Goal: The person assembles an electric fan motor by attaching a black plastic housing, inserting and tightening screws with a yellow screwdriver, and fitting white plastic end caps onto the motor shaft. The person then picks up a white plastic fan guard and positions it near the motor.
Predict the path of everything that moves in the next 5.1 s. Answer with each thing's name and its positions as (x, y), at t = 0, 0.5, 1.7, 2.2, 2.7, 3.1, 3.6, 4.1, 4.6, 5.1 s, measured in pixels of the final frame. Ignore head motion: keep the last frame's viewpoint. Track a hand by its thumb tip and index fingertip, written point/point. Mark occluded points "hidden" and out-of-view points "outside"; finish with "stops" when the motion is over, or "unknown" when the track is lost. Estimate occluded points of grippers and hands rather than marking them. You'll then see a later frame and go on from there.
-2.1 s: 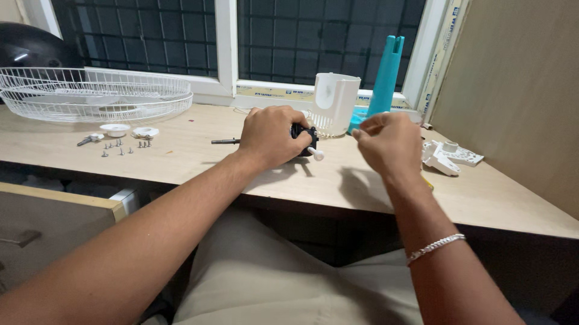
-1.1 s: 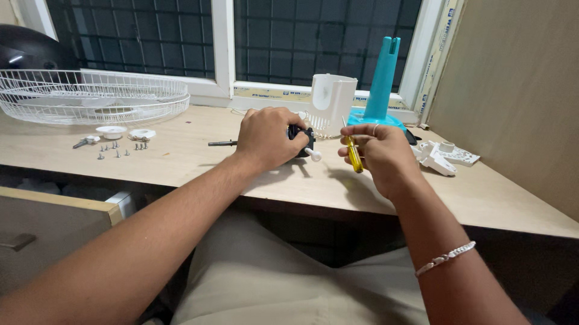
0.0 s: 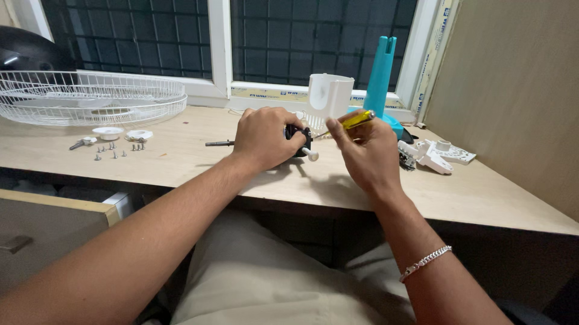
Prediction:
yellow screwdriver: (349, 122) (348, 124) (335, 132) (333, 137) (335, 133) (336, 134) (338, 136) (337, 134) stops
right hand: (331, 123)/(335, 128) (332, 127)/(351, 102) (321, 135)/(330, 118) (329, 139)/(325, 129) (327, 133)/(335, 128) (325, 131)/(337, 131) (322, 134)/(335, 133) (324, 128)/(336, 135) (326, 130)/(340, 128) (328, 130)/(337, 122)

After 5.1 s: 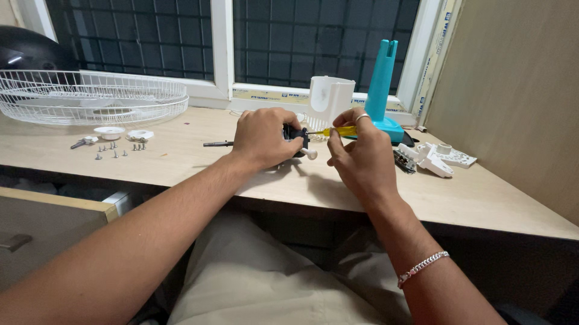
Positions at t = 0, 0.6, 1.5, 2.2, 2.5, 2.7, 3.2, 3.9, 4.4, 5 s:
right hand: (329, 131)/(337, 124) (323, 131)/(336, 133) (326, 131)/(336, 124) (329, 126)/(333, 134) (328, 124)/(335, 132) (329, 128)/(336, 124) (322, 124)/(330, 135) (324, 133)/(330, 136) (326, 123)/(329, 136) (321, 132)/(328, 132)

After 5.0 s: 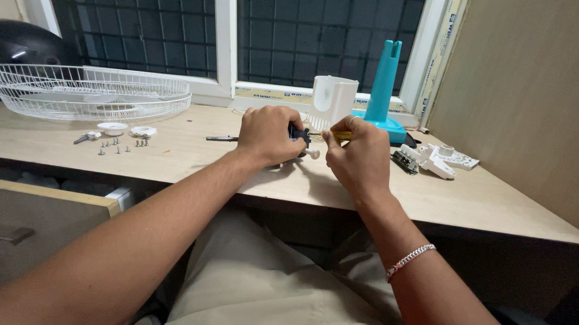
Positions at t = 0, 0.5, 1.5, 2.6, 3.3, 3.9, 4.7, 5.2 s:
right hand: (325, 132)/(331, 131) (326, 126)/(329, 134) (326, 125)/(340, 132) (325, 132)/(330, 131) (325, 130)/(337, 132) (327, 133)/(339, 135) (326, 124)/(330, 137) (335, 125)/(338, 138)

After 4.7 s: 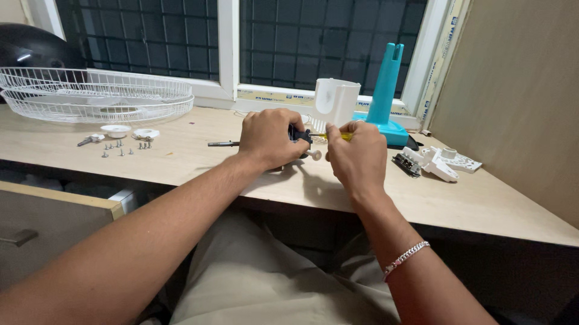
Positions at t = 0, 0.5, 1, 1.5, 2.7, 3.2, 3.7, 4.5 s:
fan motor with black gear housing: (287, 142) (286, 140) (286, 142) (285, 142) (286, 148) (283, 149) (271, 146) (264, 143)
yellow screwdriver: (339, 136) (333, 138) (335, 140) (358, 134) (338, 146) (332, 155) (325, 160) (326, 153)
left hand: (301, 145)/(300, 135) (301, 143)/(299, 135) (300, 144)/(298, 134) (300, 141)/(300, 135) (294, 125)/(304, 123) (293, 133)/(300, 128) (266, 134)/(270, 124) (249, 121)/(252, 119)
right hand: (328, 126)/(332, 140) (336, 128)/(340, 140) (328, 129)/(335, 143) (350, 128)/(344, 127) (335, 152)/(324, 141) (323, 159)/(314, 155) (314, 165)/(305, 162) (307, 158)/(308, 155)

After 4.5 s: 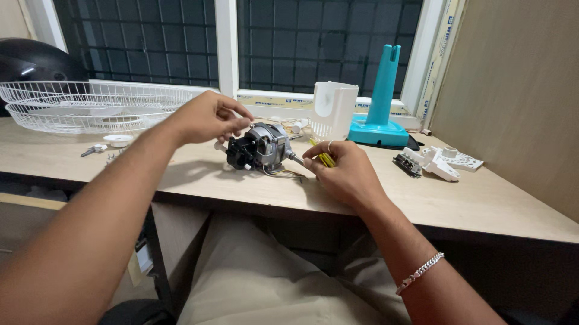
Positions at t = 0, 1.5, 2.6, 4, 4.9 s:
fan motor with black gear housing: (262, 148) (280, 144) stops
yellow screwdriver: (324, 156) (332, 153) (331, 152) (338, 151) (328, 161)
left hand: (247, 126)/(250, 124) (245, 137)/(250, 131) (260, 159)/(249, 134) (256, 163)/(251, 145) (242, 141)/(237, 139)
right hand: (305, 161)/(306, 158) (313, 158)/(316, 150) (310, 160)/(316, 151) (318, 156)/(325, 153) (303, 162)/(328, 190)

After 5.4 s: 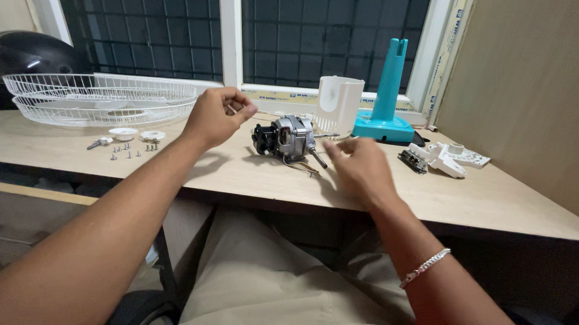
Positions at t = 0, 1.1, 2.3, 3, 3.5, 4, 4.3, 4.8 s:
fan motor with black gear housing: (285, 138) (277, 136) (277, 133) stops
round white plastic cap: hidden hidden (277, 148) (275, 148) (270, 145) (265, 145) (262, 145) (256, 143)
left hand: (254, 110)/(249, 111) (244, 127)/(244, 120) (262, 140)/(261, 134) (270, 154)/(273, 134) (267, 148)/(269, 134) (262, 145)/(271, 138) (256, 144)/(267, 137) (257, 147)/(264, 137)
right hand: (326, 146)/(334, 153) (383, 140)/(389, 139) (272, 157)/(283, 137) (270, 160)/(284, 139) (271, 165)/(279, 138) (263, 170)/(276, 134) (264, 172)/(274, 136) (263, 175)/(272, 130)

